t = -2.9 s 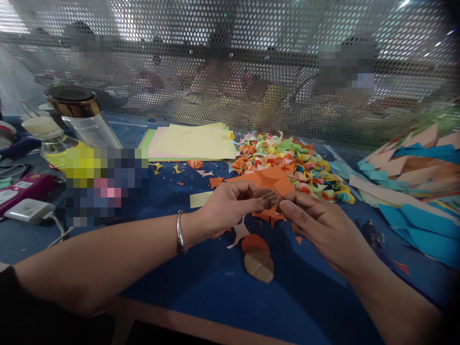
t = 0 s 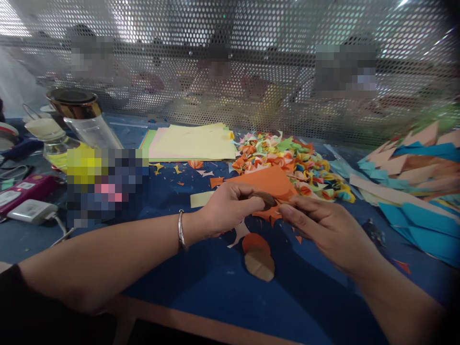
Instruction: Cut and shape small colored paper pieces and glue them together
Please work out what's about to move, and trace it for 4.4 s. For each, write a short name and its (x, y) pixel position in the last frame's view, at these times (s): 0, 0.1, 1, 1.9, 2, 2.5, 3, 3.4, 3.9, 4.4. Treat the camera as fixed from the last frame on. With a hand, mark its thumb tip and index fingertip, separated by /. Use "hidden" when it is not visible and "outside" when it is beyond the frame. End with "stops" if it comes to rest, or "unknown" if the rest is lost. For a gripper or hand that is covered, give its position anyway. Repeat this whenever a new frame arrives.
small dark-handled scissors: hidden hidden hidden (290, 204) (295, 200) (334, 196) (299, 191) (291, 199) (289, 207) (286, 208)
small brown cardboard disc: (264, 199) (265, 199) (265, 201) (258, 207) (256, 211) (247, 218) (244, 216) (244, 215) hidden hidden
larger orange paper circle: (256, 244) (256, 244) (256, 244) (256, 244) (256, 244) (256, 244) (256, 244) (256, 244) (256, 244) (266, 247)
smaller orange paper circle: (277, 202) (278, 202) (282, 202) hidden hidden hidden hidden hidden (242, 215) hidden
left hand: (269, 206)/(278, 210) (268, 206)/(278, 210) (265, 209)/(271, 215) (259, 217)/(252, 218) (255, 221)/(248, 221) (250, 214)/(246, 217) (240, 197)/(238, 192) (247, 227)/(244, 216) (233, 217)/(229, 210) (267, 279)/(261, 253)

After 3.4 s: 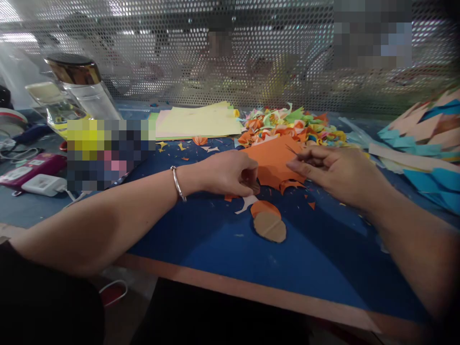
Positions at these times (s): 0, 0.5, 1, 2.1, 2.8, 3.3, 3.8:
small dark-handled scissors: (302, 159) (299, 170) (296, 175) (297, 182) (301, 201) stops
larger orange paper circle: (265, 209) (265, 209) (274, 211) (274, 170) (276, 164) (273, 166) (280, 168)
left hand: (253, 195)/(250, 186) (239, 186)/(235, 181) (276, 239)/(269, 218) (271, 174)/(261, 164) (274, 169)/(260, 157) (275, 170)/(281, 169) (285, 171)/(279, 177)
right hand: (279, 164)/(292, 170) (276, 173)/(290, 181) (274, 181)/(288, 184) (275, 186)/(284, 185) (288, 175)/(285, 160) (284, 174)/(284, 180) (276, 174)/(286, 178)

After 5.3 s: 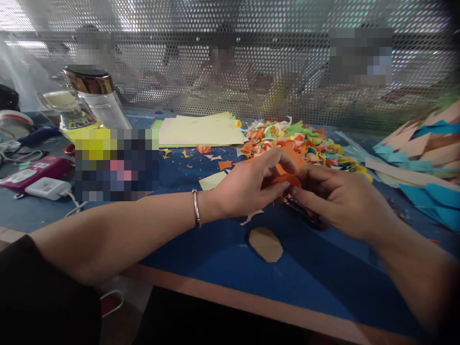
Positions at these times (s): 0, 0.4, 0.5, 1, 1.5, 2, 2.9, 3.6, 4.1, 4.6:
larger orange paper circle: (287, 181) (285, 186) (285, 182) (284, 182) (282, 188) (272, 182) (280, 177) stops
left hand: (285, 188)/(290, 177) (280, 197)/(286, 176) (281, 196)/(282, 174) (282, 194)/(279, 172) (278, 183)/(275, 173) (285, 181)/(270, 176) (292, 176)/(283, 180) (287, 186)/(286, 184) (282, 188)/(281, 185) (283, 195)/(279, 181)
right hand: (288, 190)/(297, 198) (287, 194)/(298, 199) (288, 193)/(296, 199) (293, 190)/(300, 198) (291, 197)/(296, 202) (294, 187)/(294, 188) (287, 184)/(286, 186) (282, 185)/(288, 187) (279, 185)/(289, 186) (280, 185)/(286, 189)

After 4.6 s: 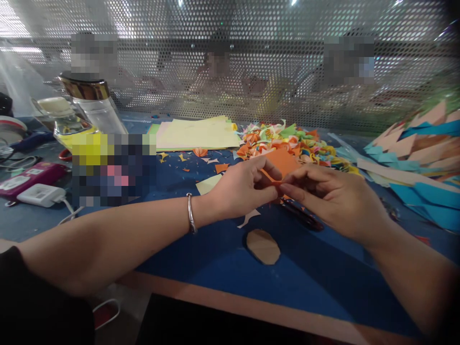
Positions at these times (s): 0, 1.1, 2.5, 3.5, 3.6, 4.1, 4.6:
larger orange paper circle: (275, 181) (274, 203) (270, 214) stops
smaller orange paper circle: hidden (247, 195) (271, 184) (276, 186) (276, 186) (278, 185) (280, 186)
left hand: (279, 197)/(275, 183) (252, 198)/(249, 193) (284, 183)/(271, 183) (278, 191)/(273, 189) (277, 193)/(273, 193) (274, 188)/(269, 191) (270, 195)/(264, 193)
right hand: (276, 187)/(282, 191) (273, 199)/(286, 207) (277, 190)/(281, 196) (278, 188)/(283, 193) (278, 187)/(283, 193) (276, 188)/(284, 194) (280, 193)/(288, 198)

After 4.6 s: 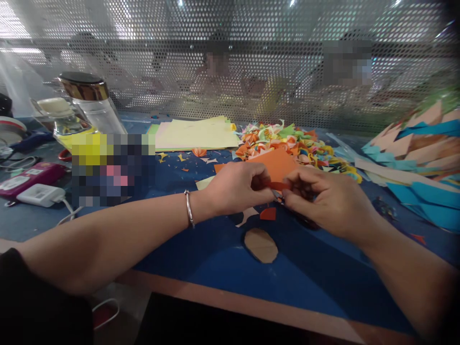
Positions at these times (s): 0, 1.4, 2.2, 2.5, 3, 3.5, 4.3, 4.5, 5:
smaller orange paper circle: (278, 186) (273, 184) (269, 178) (271, 178) (276, 183) (275, 185) stops
left hand: (268, 195)/(262, 193) (272, 188)/(265, 181) (271, 183)/(268, 180) (276, 181)/(273, 180) (291, 198)/(277, 188) (284, 195)/(277, 190) (275, 190)/(274, 189) (273, 191)/(273, 191) (271, 192)/(274, 189)
right hand: (278, 192)/(286, 198) (279, 189)/(285, 194) (275, 190)/(275, 191) (278, 189)/(275, 193) (282, 187)/(282, 191) (280, 186)/(282, 189) (276, 187)/(279, 184) (273, 186)/(279, 185) (275, 188)/(280, 189)

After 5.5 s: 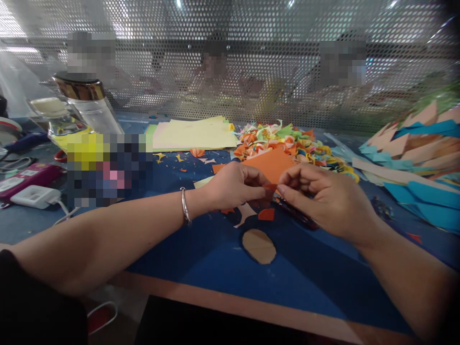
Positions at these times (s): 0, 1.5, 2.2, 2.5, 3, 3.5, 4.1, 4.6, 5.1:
larger orange paper circle: (266, 214) (269, 206) (266, 177) (270, 183) (270, 185) (268, 186) (266, 185) (270, 180) (271, 184)
smaller orange paper circle: (271, 190) (278, 183) (275, 182) (275, 184) (272, 186) (270, 187) (267, 186) (272, 182) (273, 185)
left hand: (276, 198)/(272, 196) (259, 209)/(265, 210) (263, 191)/(266, 184) (272, 183)/(264, 178) (272, 184)/(261, 175) (267, 185)/(259, 176) (264, 180)/(256, 173) (266, 177)/(257, 171) (275, 185)/(256, 163)

